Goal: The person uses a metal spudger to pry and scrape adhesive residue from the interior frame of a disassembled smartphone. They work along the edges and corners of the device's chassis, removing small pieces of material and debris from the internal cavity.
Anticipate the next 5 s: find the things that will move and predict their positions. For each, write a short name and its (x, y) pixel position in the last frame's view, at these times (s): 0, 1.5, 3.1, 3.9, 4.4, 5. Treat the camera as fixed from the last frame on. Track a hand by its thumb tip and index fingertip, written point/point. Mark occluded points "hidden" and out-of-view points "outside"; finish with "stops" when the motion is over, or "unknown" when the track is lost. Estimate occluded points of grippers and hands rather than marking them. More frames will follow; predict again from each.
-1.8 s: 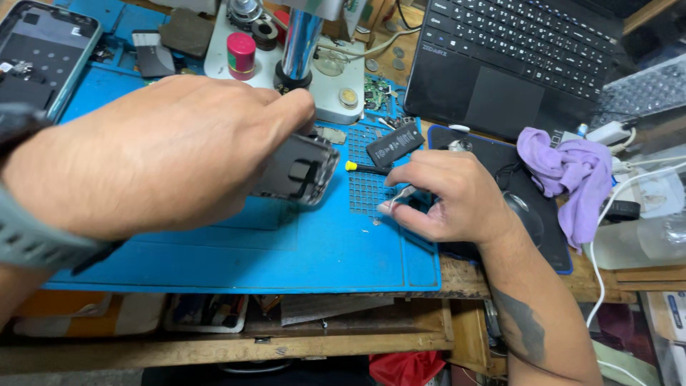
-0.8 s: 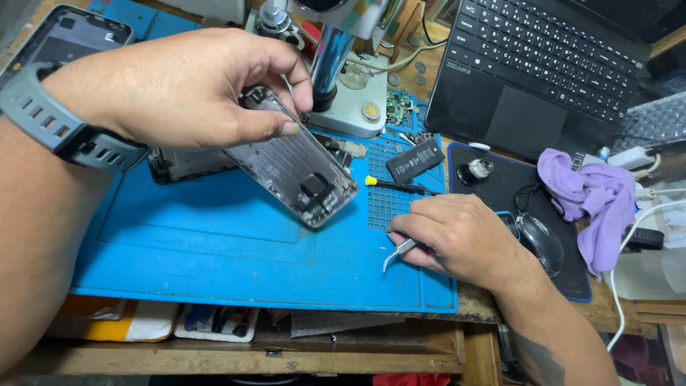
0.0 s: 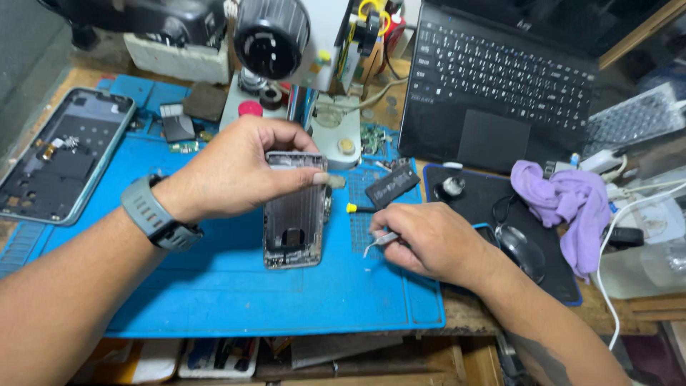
gray metal phone chassis: (295, 211) (282, 219) stops
curved metal tweezers: (386, 238) (309, 253) (298, 261) stops
left hand: (317, 183)/(316, 174) (301, 192)/(293, 157) (298, 190)/(286, 162) stops
right hand: (385, 251)/(380, 232) (322, 263)/(308, 245) (318, 266)/(300, 253) (312, 267)/(301, 250) stops

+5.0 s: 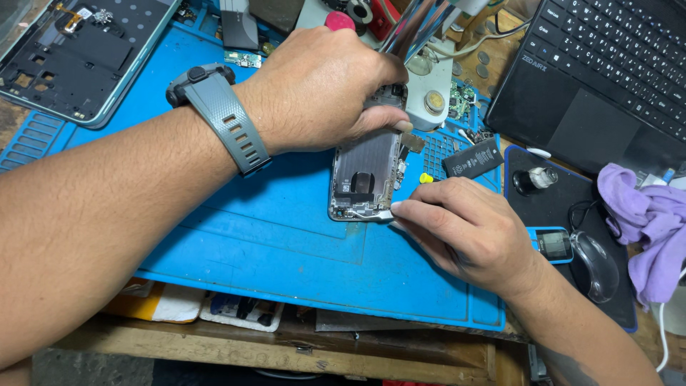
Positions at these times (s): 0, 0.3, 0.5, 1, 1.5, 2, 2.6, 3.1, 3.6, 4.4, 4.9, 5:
curved metal tweezers: (386, 214) (385, 212) (384, 211) (382, 211) (381, 210) (381, 211) (380, 210) (379, 210) (379, 210) (377, 209) (388, 201) (390, 200)
right hand: (398, 226)/(398, 204) (400, 225)/(397, 204) (404, 223)/(396, 204) (405, 226)/(391, 206) (407, 225)/(391, 205) (408, 226)/(389, 208) (410, 225)/(388, 209) (412, 224)/(388, 207) (409, 225)/(388, 207) (406, 219)/(383, 205) (400, 217)/(376, 201) (400, 216)/(376, 201)

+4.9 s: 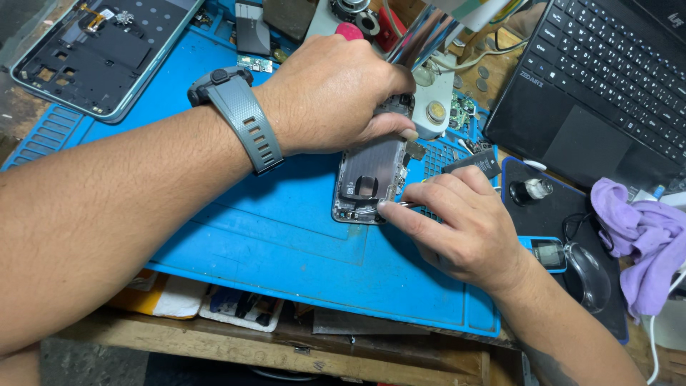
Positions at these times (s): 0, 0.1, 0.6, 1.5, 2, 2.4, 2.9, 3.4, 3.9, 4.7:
curved metal tweezers: (394, 206) (397, 205) (399, 207) (382, 223) (385, 223) (386, 223) (385, 221) (380, 223) (384, 220) (389, 218)
right hand: (406, 222)/(384, 206) (406, 221)/(383, 205) (403, 223)/(379, 207) (392, 236)/(389, 215) (391, 235)/(392, 220) (393, 233)/(394, 218) (390, 231)/(393, 216) (388, 238)/(393, 220) (386, 233)/(387, 212) (388, 231)/(390, 218)

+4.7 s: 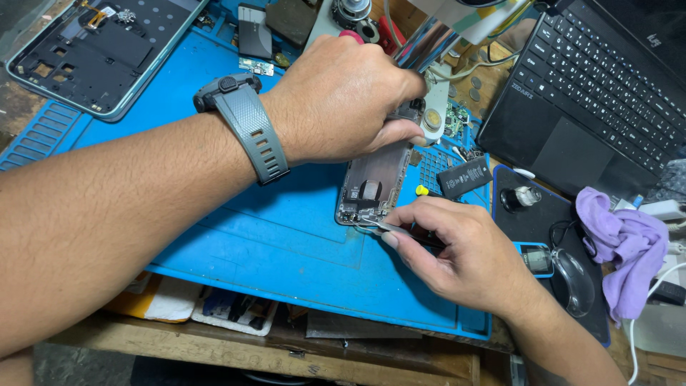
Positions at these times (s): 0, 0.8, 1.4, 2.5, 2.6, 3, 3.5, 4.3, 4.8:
left hand: (417, 139)/(393, 104) (418, 138)/(394, 104) (417, 138)/(394, 104) (412, 134)/(420, 51) (413, 131)/(423, 40) (414, 129)/(418, 48) (415, 130)/(414, 52) (414, 127)/(422, 41) (413, 127)/(424, 38)
right hand: (389, 240)/(391, 227) (387, 241)/(391, 228) (395, 243)/(394, 222) (412, 243)/(409, 223) (410, 243)/(409, 222) (410, 237)/(410, 215) (409, 235)/(412, 213) (399, 230)/(399, 212) (399, 229)/(398, 211)

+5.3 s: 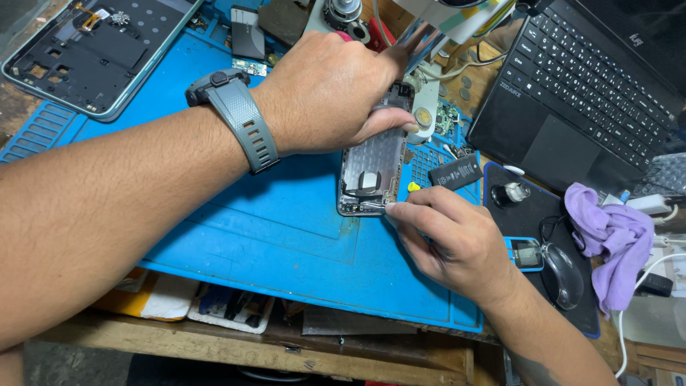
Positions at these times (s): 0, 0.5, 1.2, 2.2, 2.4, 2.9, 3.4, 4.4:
curved metal tweezers: (383, 208) (379, 206) (379, 205) (378, 207) (379, 206) (378, 198) (384, 202) (385, 194)
left hand: (407, 127)/(404, 50) (406, 126)/(412, 33) (403, 124)/(408, 36) (408, 127)/(417, 21) (408, 127)/(411, 30) (408, 127)/(391, 67) (405, 127)/(393, 63) (404, 125)/(393, 60)
right hand: (394, 224)/(392, 207) (388, 219)/(389, 205) (386, 218)/(387, 205) (391, 223)/(386, 207) (391, 224)/(385, 206) (394, 217)/(386, 198) (397, 218)/(393, 195) (409, 212)/(396, 188)

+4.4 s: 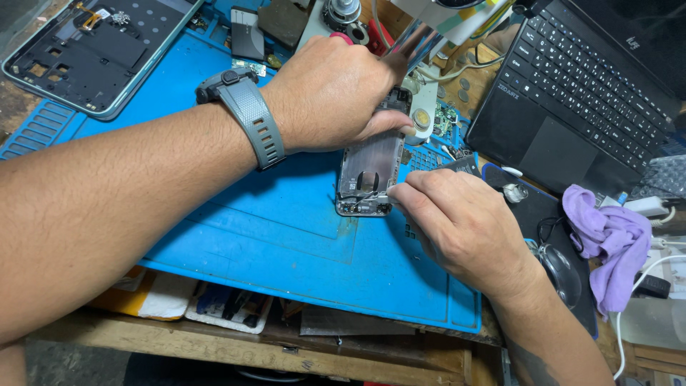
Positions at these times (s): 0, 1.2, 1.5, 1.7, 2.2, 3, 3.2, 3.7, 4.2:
curved metal tweezers: (386, 194) (382, 197) (382, 196) (381, 194) (381, 198) (379, 200) (379, 199) (379, 206) (381, 207)
left hand: (404, 127)/(393, 64) (409, 132)/(382, 91) (411, 133)/(386, 88) (411, 133)/(383, 91) stops
right hand: (409, 211)/(397, 188) (420, 209)/(392, 187) (417, 207)/(391, 184) (419, 211)/(393, 188) (420, 209)/(390, 186) (419, 210)/(388, 189) (413, 215)/(389, 193) (419, 226)/(392, 198) (416, 231)/(391, 201)

